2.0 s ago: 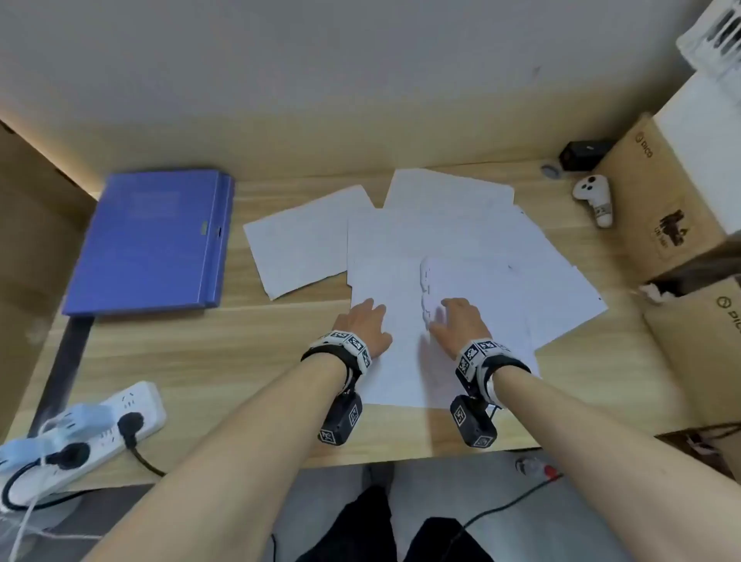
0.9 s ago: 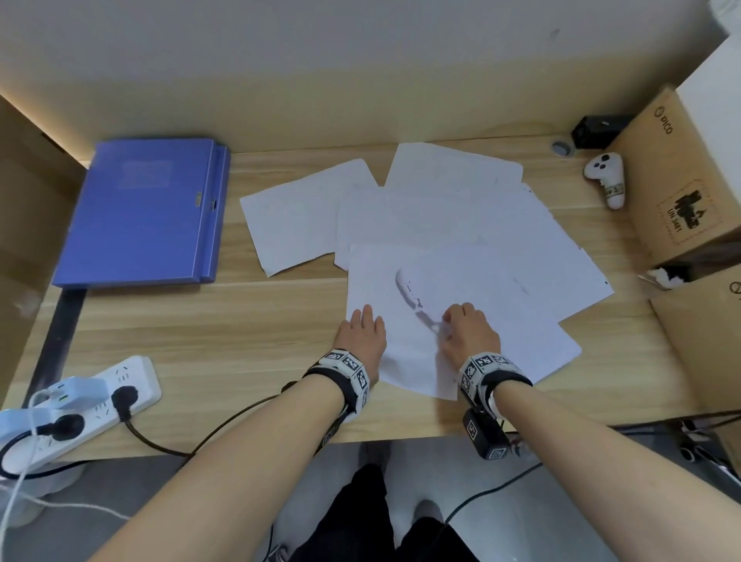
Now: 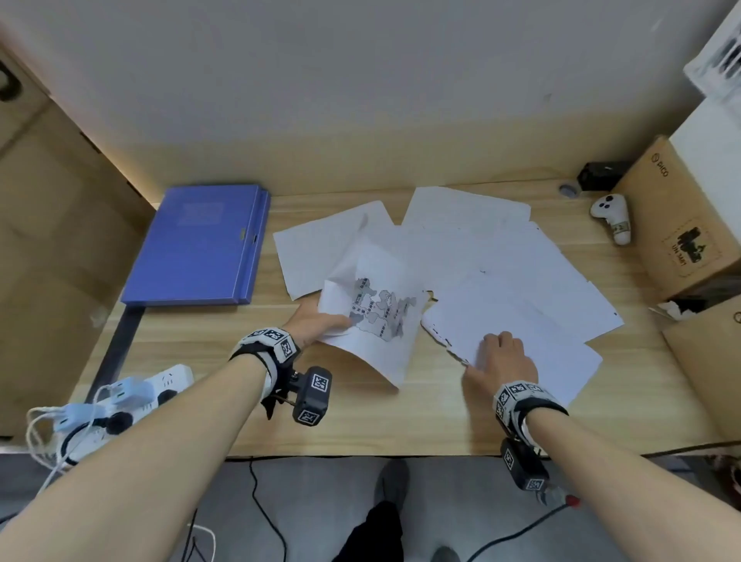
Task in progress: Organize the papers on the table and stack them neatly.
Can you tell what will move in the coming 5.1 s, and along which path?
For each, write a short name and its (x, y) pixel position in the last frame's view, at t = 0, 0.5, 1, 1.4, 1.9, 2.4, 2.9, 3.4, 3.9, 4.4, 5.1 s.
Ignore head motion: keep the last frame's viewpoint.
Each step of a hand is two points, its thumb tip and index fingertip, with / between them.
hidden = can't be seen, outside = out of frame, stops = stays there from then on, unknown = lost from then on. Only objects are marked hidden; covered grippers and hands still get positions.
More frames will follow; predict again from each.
paper sheet with printed map: (373, 309) (368, 325) (342, 328) (359, 368) (346, 377) stops
text sheet with torn edges: (512, 336) (511, 336) (508, 318) (459, 271) (428, 315) (426, 354) (426, 377) stops
worn sheet with faint writing: (415, 253) (415, 253) (415, 253) (415, 253) (415, 253) (415, 253) (480, 177) (479, 195) (478, 132) (437, 249) (384, 304)
hole-punched text sheet: (556, 276) (556, 276) (556, 276) (556, 276) (556, 276) (556, 276) (533, 268) (535, 278) (538, 261) (531, 257) (442, 266)
left hand: (361, 325)/(351, 313) (349, 333)/(302, 298) (350, 368)/(364, 326) (367, 358)/(358, 335) (389, 316)/(388, 322) (385, 353)/(385, 363) (415, 244)/(416, 236) (421, 253)/(414, 223) (433, 187)/(435, 185) (433, 308)/(432, 307) (356, 317)/(361, 319)
right hand: (481, 364)/(487, 350) (470, 362)/(484, 346) (476, 343)/(480, 342) (463, 260)/(472, 265) (476, 287)/(478, 294) (478, 341)/(481, 343) (549, 262)/(547, 261) (546, 270)/(565, 266) (575, 253)/(574, 255) (549, 245)/(561, 258) (427, 304)/(435, 300)

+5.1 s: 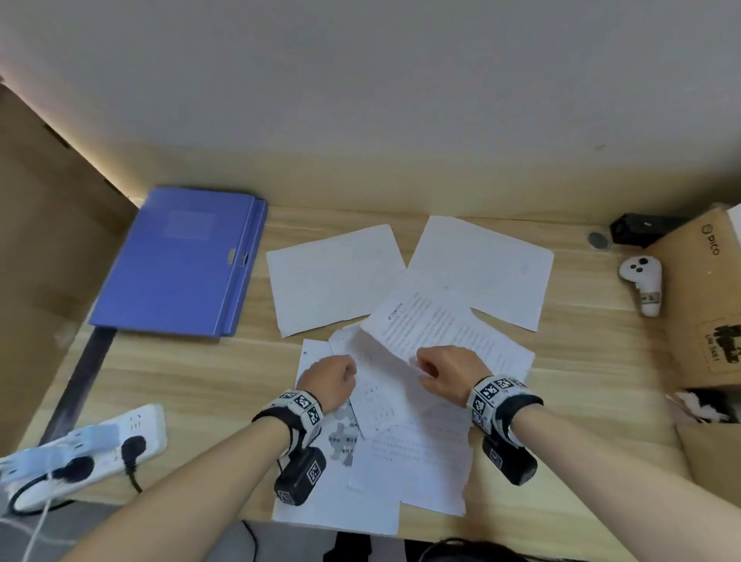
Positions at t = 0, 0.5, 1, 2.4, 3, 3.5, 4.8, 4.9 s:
worn sheet with faint writing: (380, 382) (344, 362) (352, 350) (363, 436) stops
hole-punched text sheet: (449, 338) (427, 362) (433, 361) (440, 417) (444, 428) stops
sheet with printed table: (338, 278) (338, 278) (338, 278) (338, 278) (338, 275) (336, 274) (367, 314) (368, 310)
form sheet with title and table: (482, 269) (482, 269) (482, 269) (482, 269) (483, 264) (482, 266) (497, 284) (492, 305)
left hand: (347, 374)/(352, 375) (343, 362)/(331, 359) (369, 365)/(362, 354) (360, 392)/(366, 379) (359, 319)/(357, 282) (338, 302)/(352, 286) (349, 294)/(350, 297) (353, 289)/(354, 294)
right hand: (427, 377)/(436, 375) (433, 404)/(435, 404) (424, 419)/(437, 410) (479, 404)/(486, 400) (480, 318)/(489, 290) (484, 301)/(474, 285) (550, 276)/(546, 277) (537, 293)/(524, 283)

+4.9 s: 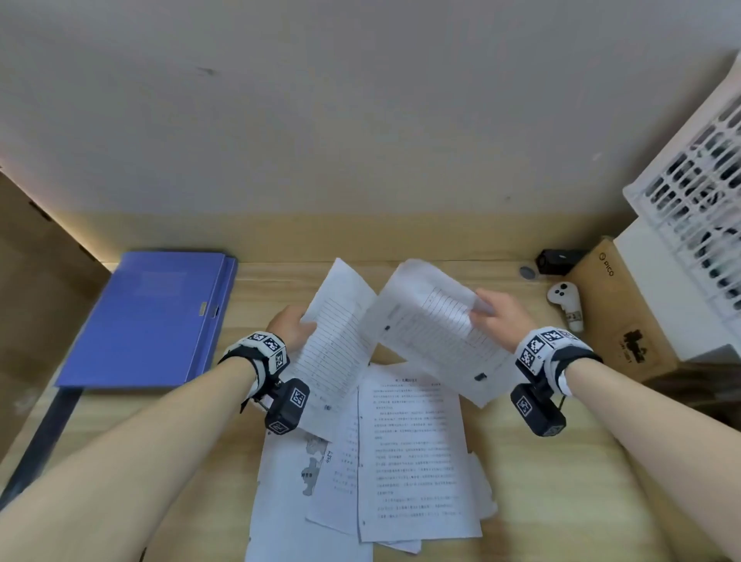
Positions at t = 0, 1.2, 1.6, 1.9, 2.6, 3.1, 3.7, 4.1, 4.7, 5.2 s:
paper sheet with printed map: (292, 481) (292, 481) (292, 481) (292, 481) (300, 461) (287, 457) hidden hidden hidden hidden
sheet with printed table: (333, 345) (336, 317) hidden hidden hidden hidden hidden hidden hidden hidden
form sheet with title and table: (440, 330) (388, 350) (392, 321) (409, 385) (405, 447) (348, 463) (353, 401) (378, 340) (379, 351) (389, 356)
left hand: (317, 325)/(318, 330) (344, 314)/(333, 322) (337, 299)/(336, 302) (345, 322)/(347, 319) (285, 422)/(269, 405) (292, 416)/(296, 425) (323, 376)/(323, 369) (347, 332)/(340, 299) (348, 338)/(346, 316) (362, 342)/(358, 330)
right hand: (470, 314)/(460, 307) (403, 323)/(412, 327) (418, 297)/(420, 295) (443, 351)/(444, 344) (421, 442)/(452, 436) (376, 448)/(401, 435) (386, 388)/(395, 380) (407, 341)/(420, 315) (417, 333)/(422, 324) (423, 330)/(428, 322)

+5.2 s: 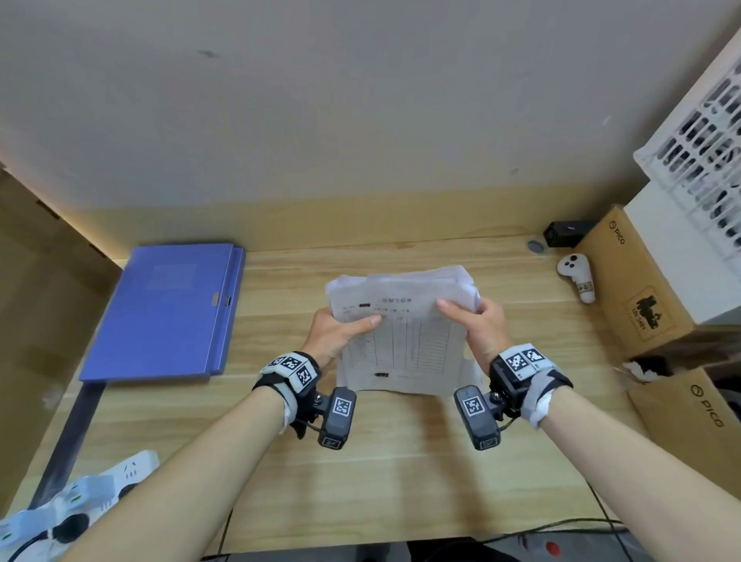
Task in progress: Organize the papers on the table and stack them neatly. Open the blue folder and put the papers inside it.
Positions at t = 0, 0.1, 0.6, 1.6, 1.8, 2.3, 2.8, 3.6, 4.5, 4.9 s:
form sheet with title and table: (405, 333) (407, 338) (419, 350) (411, 382) (416, 379) (437, 372) (429, 372) (423, 375) (431, 369) (441, 369)
left hand: (378, 320)/(372, 309) (381, 339)/(375, 326) (391, 340)/(384, 335) (388, 370)/(388, 359) (380, 370)/(384, 358) (374, 354)/(374, 350) (384, 353)/(379, 365) (374, 374)/(379, 367) (406, 358)/(407, 350) (375, 336)/(361, 326)
right hand: (438, 305)/(442, 297) (432, 320)/(439, 312) (439, 317)/(448, 315) (441, 358)/(449, 349) (451, 352)/(456, 349) (474, 347)/(473, 342) (459, 350)/(458, 343) (457, 347)/(454, 346) (465, 349)/(468, 343) (462, 331)/(477, 311)

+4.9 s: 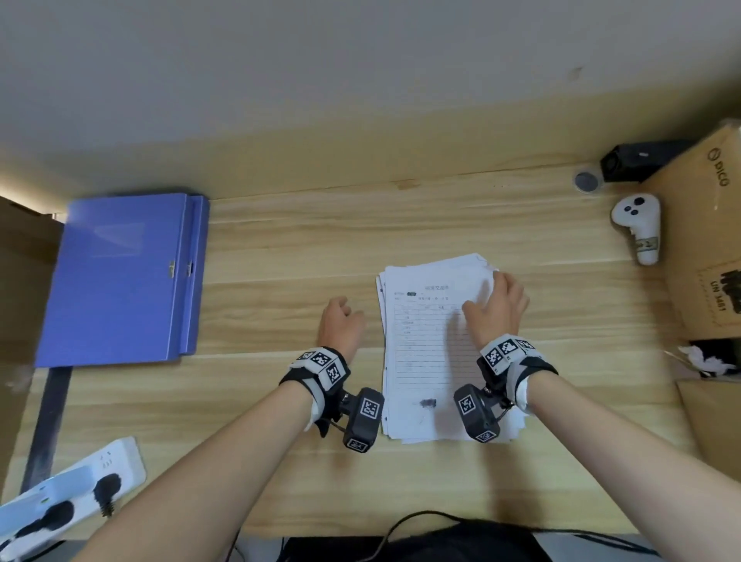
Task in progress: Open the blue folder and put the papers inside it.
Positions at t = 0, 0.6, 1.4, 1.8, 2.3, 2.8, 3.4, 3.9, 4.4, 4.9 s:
blue box folder: (113, 278) (113, 278) (130, 276) (241, 299) (289, 318) (293, 315) (283, 321) (254, 334) (234, 334) (228, 312)
left hand: (361, 315)/(346, 298) (129, 289)/(125, 273) (79, 303)/(63, 292) (193, 322)/(177, 303) (252, 345)/(234, 317) (362, 352)/(324, 338) (339, 324)/(312, 327) (160, 306)/(156, 303) (126, 318)/(110, 253) (171, 326)/(152, 290)
right hand: (471, 306)/(493, 279) (256, 287)/(263, 277) (190, 312)/(189, 273) (298, 342)/(299, 300) (354, 347)/(352, 329) (400, 327)/(391, 325) (383, 329)/(370, 325) (333, 354)/(335, 320) (326, 350)/(334, 306) (331, 324)/(343, 291)

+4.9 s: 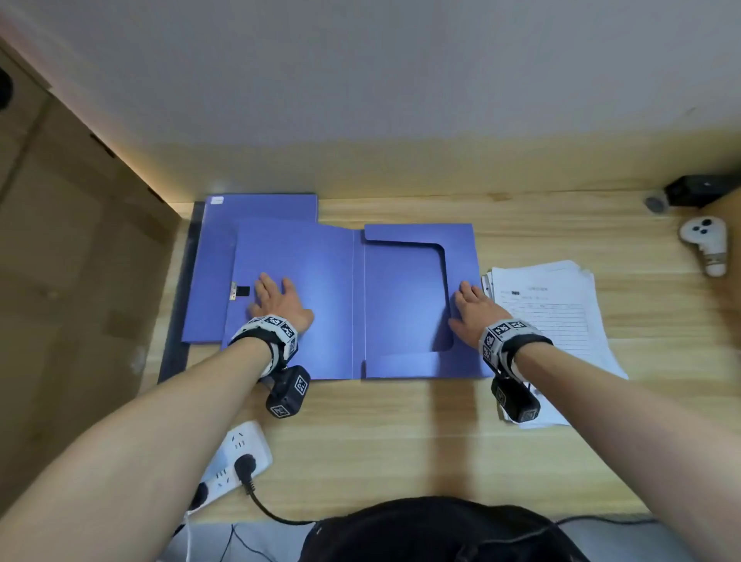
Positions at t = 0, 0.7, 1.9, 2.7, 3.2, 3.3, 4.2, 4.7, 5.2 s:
form sheet with title and table: (553, 334) (553, 334) (558, 344) (555, 329) (544, 345) (544, 346) (601, 294) (451, 281) (322, 297)
blue box folder: (361, 301) (333, 296) (333, 296) (333, 296) (333, 296) (333, 296) (333, 296) (333, 296) (384, 302)
left hand: (302, 312)/(281, 278) (435, 295)/(436, 280) (519, 341)/(513, 339) (527, 325)/(525, 303) (522, 344)/(504, 327) (516, 343)/(511, 326) (573, 291)/(565, 275) (425, 303)/(414, 295) (292, 300)/(287, 299)
right hand: (453, 317)/(458, 289) (542, 317)/(548, 287) (587, 316)/(589, 310) (591, 316)/(593, 312) (571, 341)/(583, 330) (567, 343)/(576, 337) (634, 277)/(637, 268) (482, 254)/(480, 254) (435, 306)/(452, 281)

